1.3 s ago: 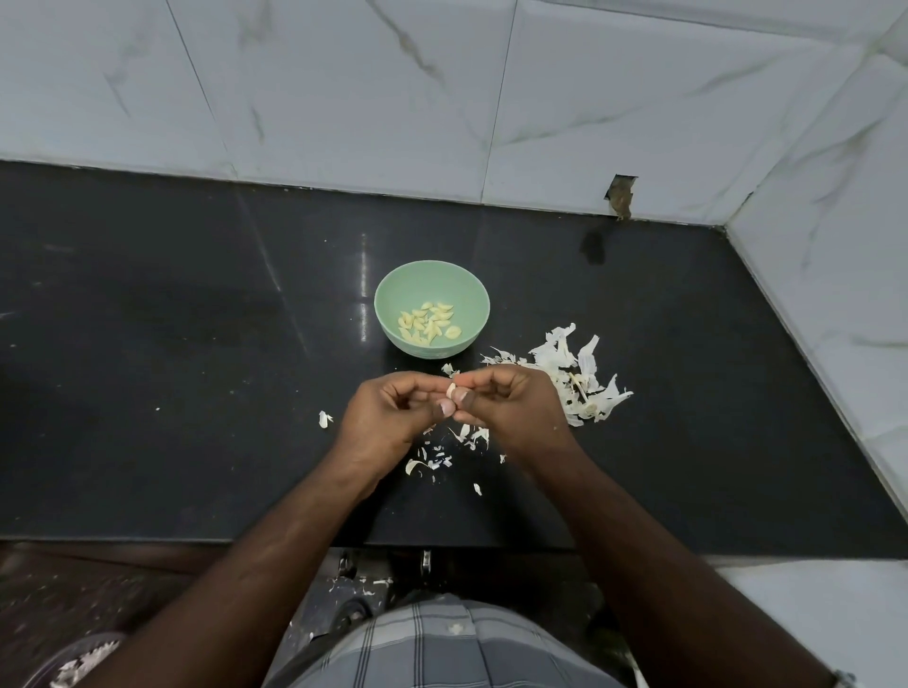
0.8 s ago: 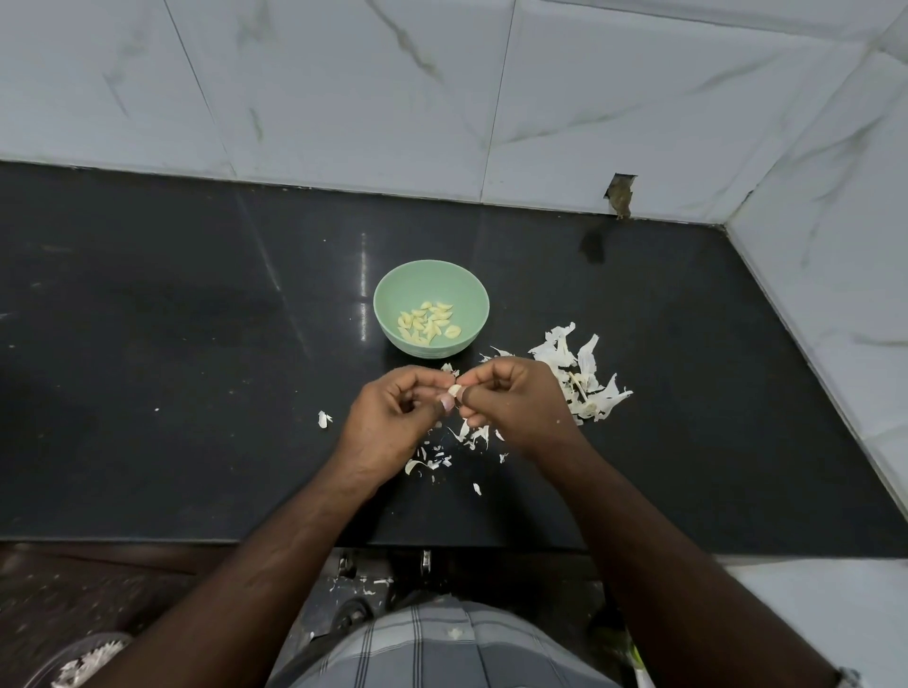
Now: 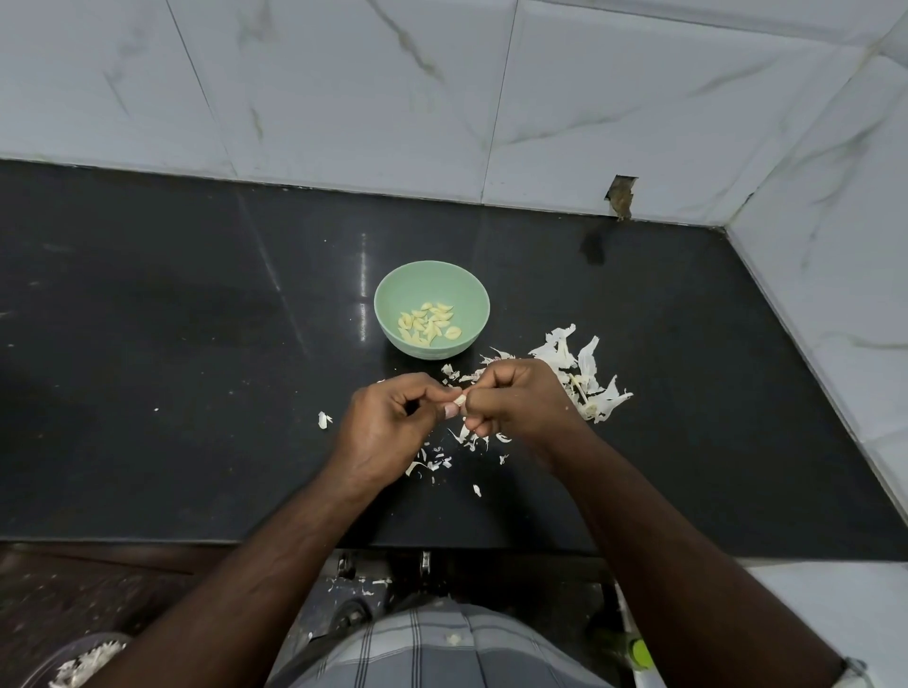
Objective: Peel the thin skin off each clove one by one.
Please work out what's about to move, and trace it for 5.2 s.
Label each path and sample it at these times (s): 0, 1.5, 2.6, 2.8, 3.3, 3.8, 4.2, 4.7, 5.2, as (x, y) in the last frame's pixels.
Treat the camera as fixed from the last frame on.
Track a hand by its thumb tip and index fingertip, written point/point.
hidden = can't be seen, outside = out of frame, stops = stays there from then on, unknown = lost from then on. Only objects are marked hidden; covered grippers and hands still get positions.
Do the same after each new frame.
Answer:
small garlic clove: (460, 401) (458, 388) (454, 396) (456, 399) (448, 402) (447, 390) (444, 387) (450, 383) (453, 380)
left hand: (454, 402)/(463, 388) (453, 395)/(458, 385) (450, 395)/(453, 388) (452, 397)/(460, 389) (440, 401)/(462, 385) (442, 392)/(450, 378) (442, 389)/(435, 371) (448, 387)/(450, 386) (448, 385)/(449, 385)
right hand: (468, 409)/(470, 412) (464, 389)/(465, 395) (461, 400)/(453, 397) (452, 399)/(457, 401) (452, 399)/(470, 408) (459, 395)/(454, 392) (473, 394)/(463, 385) (453, 392)/(446, 368) (449, 393)/(448, 366)

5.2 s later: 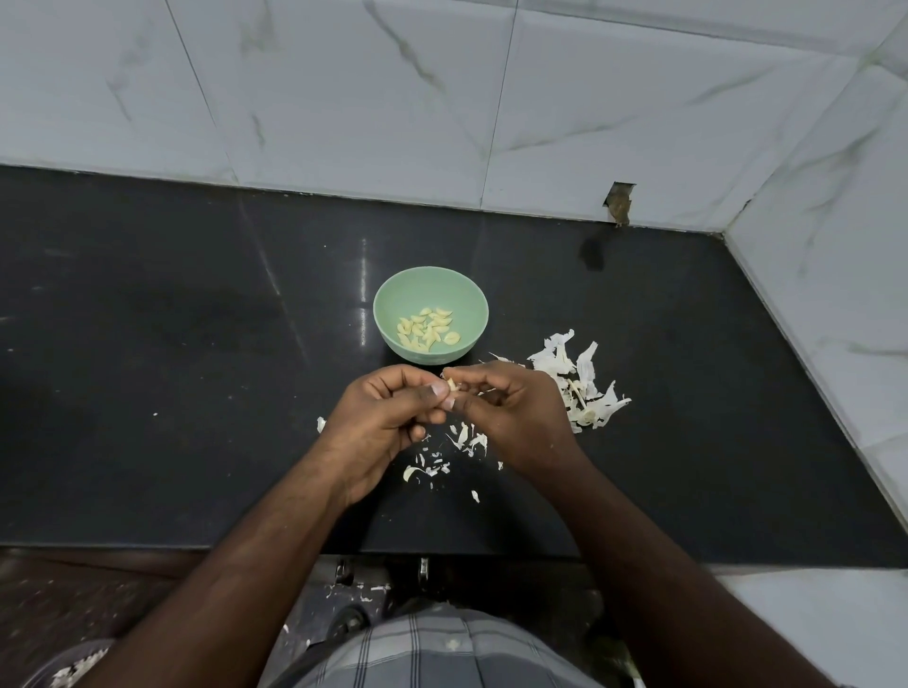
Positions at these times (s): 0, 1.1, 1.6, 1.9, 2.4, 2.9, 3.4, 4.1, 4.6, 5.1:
small garlic clove: (451, 386) (449, 390) (454, 400) (457, 402) (451, 406) (442, 392) (442, 396) (446, 401) (455, 407) (443, 403)
left hand: (446, 390)/(447, 391) (443, 387)/(448, 386) (453, 410)/(452, 399) (455, 412)/(454, 400) (454, 417)/(453, 404) (438, 400)/(438, 384) (447, 403)/(442, 391) (444, 404)/(447, 404) (451, 405)/(447, 402) (435, 404)/(439, 400)
right hand: (447, 398)/(446, 372) (455, 394)/(452, 387) (463, 400)/(456, 396) (460, 402)/(464, 393) (455, 417)/(469, 394) (475, 393)/(468, 392) (447, 403)/(445, 408) stops

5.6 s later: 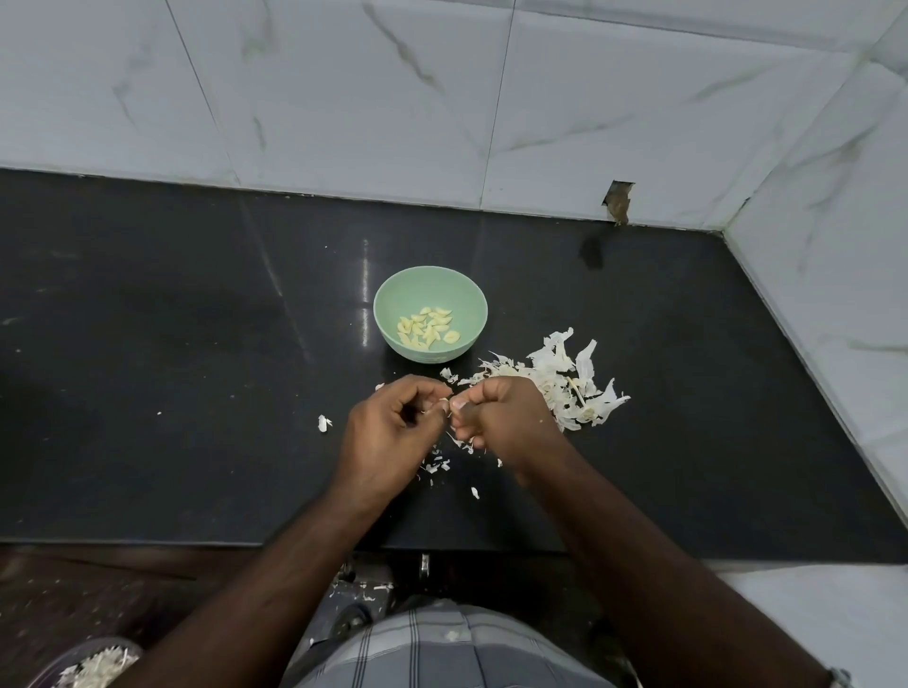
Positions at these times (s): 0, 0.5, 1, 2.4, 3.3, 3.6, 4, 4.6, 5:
small garlic clove: (444, 406) (444, 403) (435, 397) (451, 394) (431, 395) (443, 403) (454, 348) hidden hidden
slender garlic clove: (408, 470) (408, 470) (408, 470) (408, 470) (408, 470) (408, 470) (408, 470) (406, 472) (419, 414)
left hand: (442, 408)/(450, 397) (441, 400)/(440, 398) (430, 399)/(440, 384) (448, 401)/(446, 387) (429, 388)/(434, 386) (441, 404)/(434, 383) (385, 386)/(395, 379) (389, 431)/(393, 426) (414, 415)/(416, 406)
right hand: (454, 402)/(453, 412) (463, 395)/(451, 401) (466, 388)/(458, 395) (448, 404)/(447, 390) (474, 397)/(468, 387) (444, 410)/(432, 382) (454, 356)/(455, 346) (413, 468)/(393, 460) (439, 415)/(425, 411)

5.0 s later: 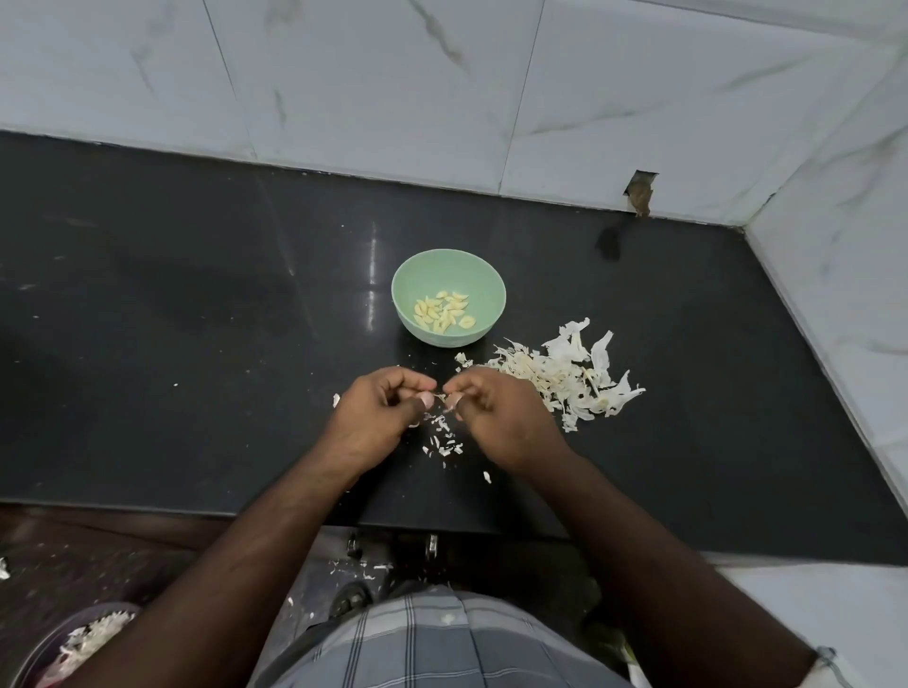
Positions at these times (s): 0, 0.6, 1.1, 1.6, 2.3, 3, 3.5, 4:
slender garlic clove: (438, 396) (471, 387) (471, 387) (467, 384) (473, 369) (472, 376) stops
left hand: (431, 397)/(434, 388) (465, 391)/(464, 388) (468, 382)/(469, 386) (457, 382)/(466, 387) (464, 372)/(467, 365) (462, 380)/(468, 386) (465, 373)/(470, 377) (480, 385)/(471, 376)
right hand: (456, 398)/(442, 393) (467, 394)/(472, 392) (476, 385)/(473, 386) (473, 382)/(469, 387) (476, 376)/(475, 379) (476, 383)/(472, 382) (476, 376)/(477, 382) (480, 384)/(476, 380)

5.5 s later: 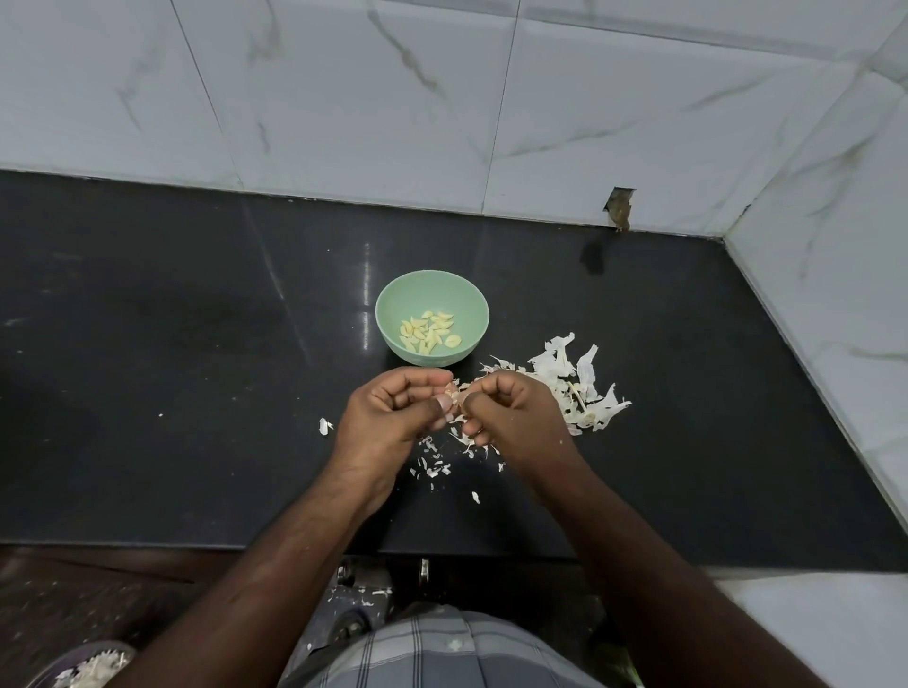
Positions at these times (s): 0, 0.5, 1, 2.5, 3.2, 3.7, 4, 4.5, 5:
slender garlic clove: (454, 397) (449, 399) (443, 395) (439, 408) hidden hidden hidden hidden hidden
tiny garlic clove: hidden hidden hidden hidden (395, 435) (443, 410) (450, 409) (449, 405) (456, 408)
left hand: (448, 402)/(449, 379) (445, 403)/(451, 388) (441, 402)/(441, 389) (436, 402)/(432, 390) (393, 431)/(402, 433) (437, 405)/(442, 423) (439, 406)/(452, 419) (449, 394)/(452, 406) (454, 404)/(457, 405)
right hand: (467, 399)/(463, 399) (459, 406)/(456, 405) (467, 404)/(464, 378) (441, 408)/(435, 405) (428, 419)/(423, 408) (451, 407)/(442, 411) (456, 406)/(447, 406) (459, 401)/(460, 385) (455, 411)/(459, 403)

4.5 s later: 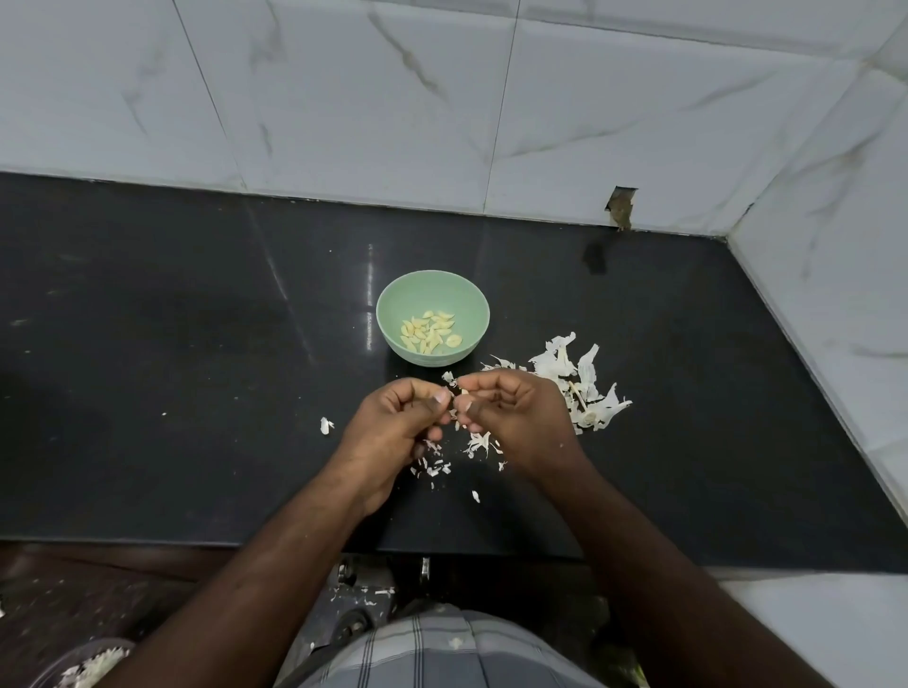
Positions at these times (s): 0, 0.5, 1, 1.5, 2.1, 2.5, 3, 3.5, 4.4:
left hand: (449, 393)/(451, 405) (453, 403)/(457, 405) (451, 402)/(456, 394) (446, 398)/(452, 389) (444, 389)/(450, 383) (449, 391)/(456, 383) (455, 402)/(457, 388) (455, 401)/(453, 383) (437, 410)/(438, 392)
right hand: (458, 401)/(459, 385) (454, 410)/(458, 402) (455, 408)/(470, 394) (461, 399)/(469, 390) (454, 397)/(452, 393) (459, 399)/(455, 395) (461, 402)/(456, 398) (465, 407)/(458, 410) (502, 404)/(504, 402)

